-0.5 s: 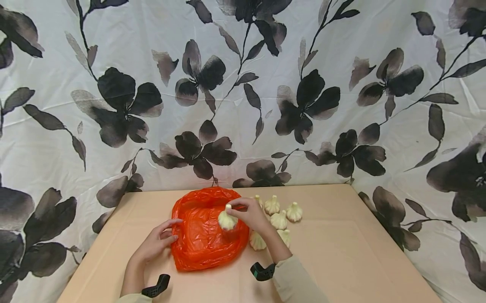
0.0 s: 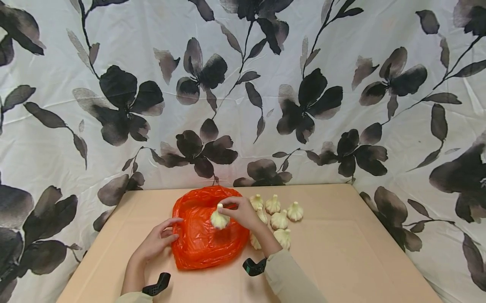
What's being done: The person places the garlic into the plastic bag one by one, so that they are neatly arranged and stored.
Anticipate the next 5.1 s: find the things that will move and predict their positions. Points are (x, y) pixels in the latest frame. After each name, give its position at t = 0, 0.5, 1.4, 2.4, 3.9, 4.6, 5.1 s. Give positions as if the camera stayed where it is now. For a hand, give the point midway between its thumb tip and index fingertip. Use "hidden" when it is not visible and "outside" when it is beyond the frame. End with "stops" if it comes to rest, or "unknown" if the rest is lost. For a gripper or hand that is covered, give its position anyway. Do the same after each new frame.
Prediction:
white garlic bulb: (220, 219) (213, 217) (204, 215) (195, 214) stops
right hand: (216, 209) (208, 208) (198, 205) (191, 206) (193, 201) (201, 198) (208, 194)

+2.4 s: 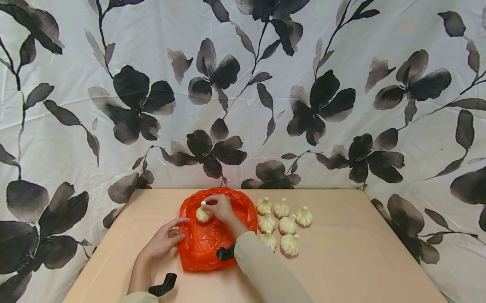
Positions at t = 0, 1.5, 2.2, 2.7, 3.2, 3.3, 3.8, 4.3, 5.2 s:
right hand: (200, 205) (202, 200) (210, 198) (218, 194) (223, 191) (225, 191) (230, 186) (236, 190) (244, 195)

